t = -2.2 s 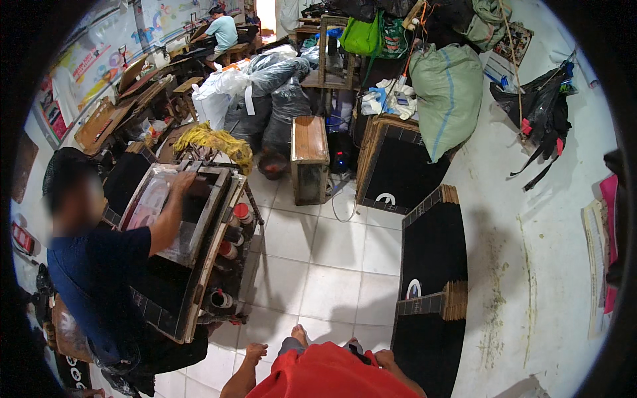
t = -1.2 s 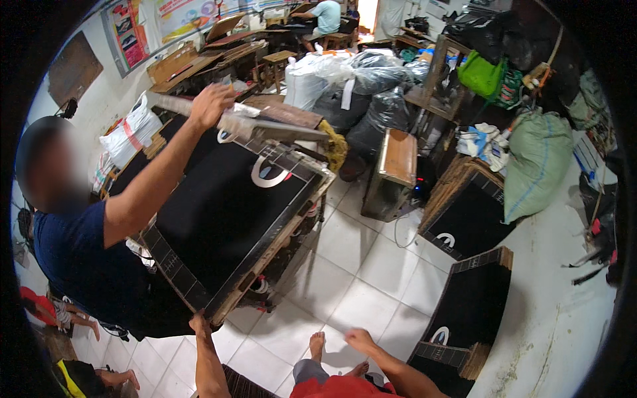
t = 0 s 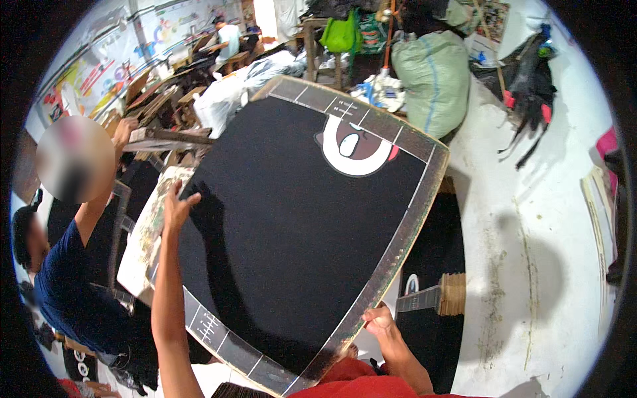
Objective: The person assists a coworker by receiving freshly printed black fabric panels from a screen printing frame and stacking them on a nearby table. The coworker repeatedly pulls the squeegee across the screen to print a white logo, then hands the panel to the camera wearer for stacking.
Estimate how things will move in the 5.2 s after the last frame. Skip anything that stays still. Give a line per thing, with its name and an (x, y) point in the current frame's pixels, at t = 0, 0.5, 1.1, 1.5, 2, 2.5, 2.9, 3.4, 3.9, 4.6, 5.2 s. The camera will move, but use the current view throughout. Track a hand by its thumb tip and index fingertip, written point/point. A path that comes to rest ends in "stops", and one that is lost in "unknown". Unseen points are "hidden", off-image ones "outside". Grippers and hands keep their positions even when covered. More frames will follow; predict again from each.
board with black printed fabric: (299, 229) (336, 171) (345, 249) (385, 263) (416, 260) (420, 244) stops
left hand: (198, 195)/(181, 182) (264, 88)/(251, 94) (371, 251)/(368, 239) (321, 276)/(318, 266) (304, 353)/(304, 354) (310, 348)/(309, 350) (313, 348)/(311, 344) (318, 329)/(316, 331) (293, 306)/(293, 307) (281, 346)/(281, 347) (284, 361)/(285, 363)
right hand: (366, 318)/(363, 297) (358, 330)/(355, 324) (384, 271)/(388, 263) (401, 273)/(407, 272) (429, 262)/(433, 262) (432, 246)/(436, 245) (432, 245)/(436, 244) (430, 256)/(437, 254) (398, 340)/(402, 340) (392, 329)/(394, 328) (397, 340)/(399, 342)

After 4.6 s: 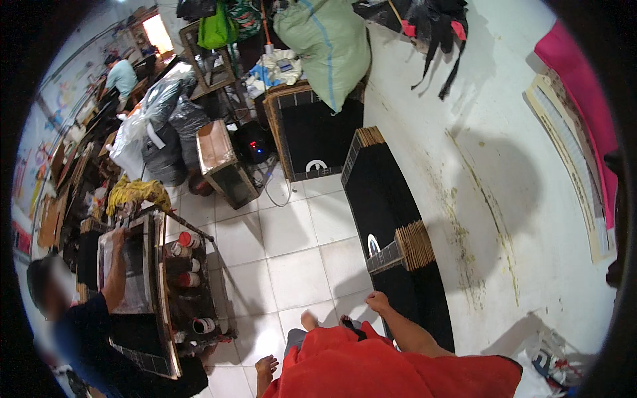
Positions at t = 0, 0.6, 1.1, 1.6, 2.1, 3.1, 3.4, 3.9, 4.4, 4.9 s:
board with black printed fabric: (134, 323) (134, 323) (134, 323) (134, 323) (150, 313) (175, 300) (222, 256) (253, 203) (309, 317) (337, 321)
left hand: (271, 356)/(272, 356) (281, 368)/(284, 369) (231, 365)/(235, 365) (225, 371)/(226, 373) (180, 375)/(182, 374) (148, 368)/(145, 371) (138, 282)/(122, 277) (116, 185)/(112, 199) (311, 319)/(295, 308) (300, 313)/(299, 302)
right hand: (366, 301)/(368, 299) (378, 308)/(381, 309) (318, 302)/(320, 301) (342, 334)/(345, 333) (286, 311)/(289, 308) (221, 303)/(220, 293) (303, 306)/(300, 283) (336, 324)/(337, 316) (338, 337)/(339, 324) (352, 335)/(356, 333)

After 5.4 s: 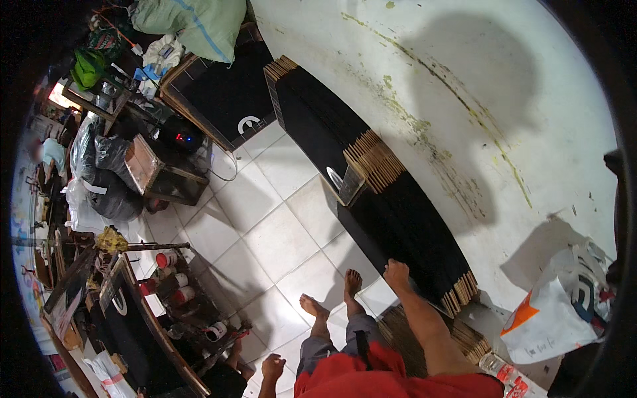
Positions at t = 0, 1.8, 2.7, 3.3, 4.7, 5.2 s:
board with black printed fabric: (376, 249) (386, 239) (388, 240) (379, 235) stops
board with black printed fabric: (139, 338) (139, 338) (139, 338) (139, 338) (153, 344) (168, 325)
left hand: (285, 361)/(279, 357) (286, 352)/(281, 350) (256, 350)/(254, 350) (283, 361)/(286, 361) outside outside
right hand: (387, 269)/(390, 266) (398, 264)/(401, 258) (398, 270)/(407, 258) (360, 262)/(363, 250) (147, 338)/(152, 339) (172, 334)/(169, 328)

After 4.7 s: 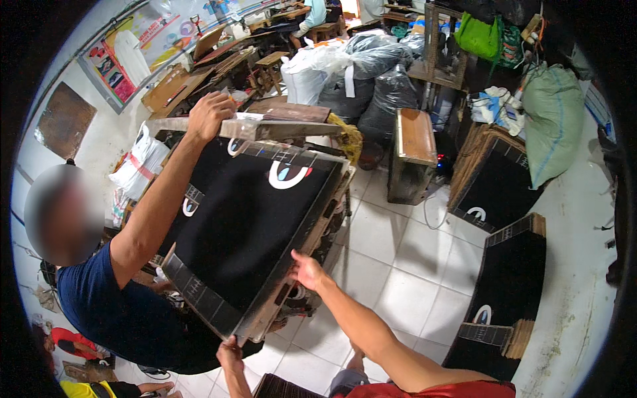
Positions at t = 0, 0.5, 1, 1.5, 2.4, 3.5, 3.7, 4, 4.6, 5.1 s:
board with black printed fabric: (244, 231) (307, 263) (490, 273) (541, 257) (469, 299) (497, 290) (499, 284) stops
left hand: (232, 338)/(232, 342) (223, 355)/(215, 353) (398, 196)/(354, 160) (563, 194)/(536, 186) (432, 290)/(433, 276) (399, 355)/(396, 356) (395, 362)/(394, 364) (405, 351)/(401, 353) (416, 348)/(411, 350) (390, 323)/(386, 324)
right hand: (295, 252)/(290, 255) (369, 309)/(368, 299) (491, 378)/(498, 357) (449, 386)/(448, 378) (492, 317)/(495, 318) (514, 291)/(517, 290) (517, 282)/(519, 283) (517, 280)/(520, 282) (523, 292)/(527, 292) (504, 344)/(508, 340)

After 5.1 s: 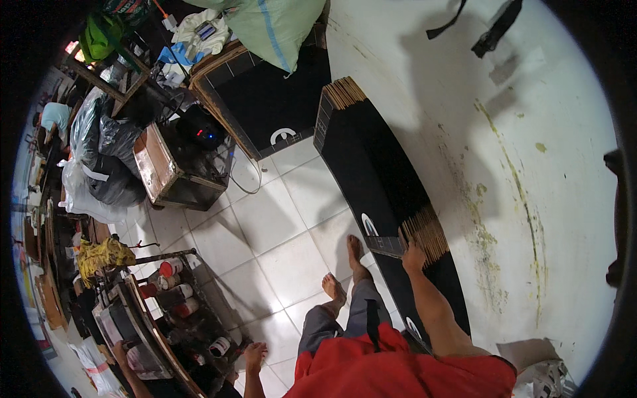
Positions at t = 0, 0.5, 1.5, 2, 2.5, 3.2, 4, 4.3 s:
board with black printed fabric: (156, 366) (156, 366) (156, 366) (156, 366) (156, 366) (171, 380) (142, 376) (171, 376)
left hand: (263, 344)/(263, 345) (252, 332)/(253, 334) (291, 360)/(291, 359) (261, 390)/(262, 388) outside outside outside outside
right hand: (409, 251)/(412, 243) (410, 247)/(414, 239) (392, 308)/(392, 301) (364, 300)/(365, 296) (307, 337)/(311, 329) (332, 323)/(334, 323) (160, 368)/(160, 366) (202, 386)/(198, 380)

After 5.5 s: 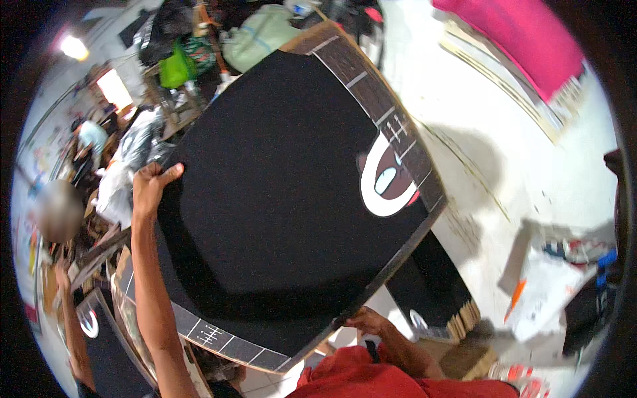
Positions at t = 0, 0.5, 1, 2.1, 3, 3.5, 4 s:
board with black printed fabric: (284, 204) (332, 291) (346, 280) (401, 273) (399, 272) (403, 269) (412, 276)
left hand: (179, 166)/(162, 183) (339, 287)/(327, 276) (311, 305)/(306, 296) (319, 366)/(311, 366) (319, 368)/(311, 369) (321, 363)/(314, 364) (299, 358)/(296, 359)
right hand: (348, 323)/(341, 314) (348, 289)/(348, 275) (363, 292)/(367, 288) (415, 289)/(419, 287) (416, 289)/(421, 286) (412, 288)/(415, 283) (393, 324)/(396, 320)

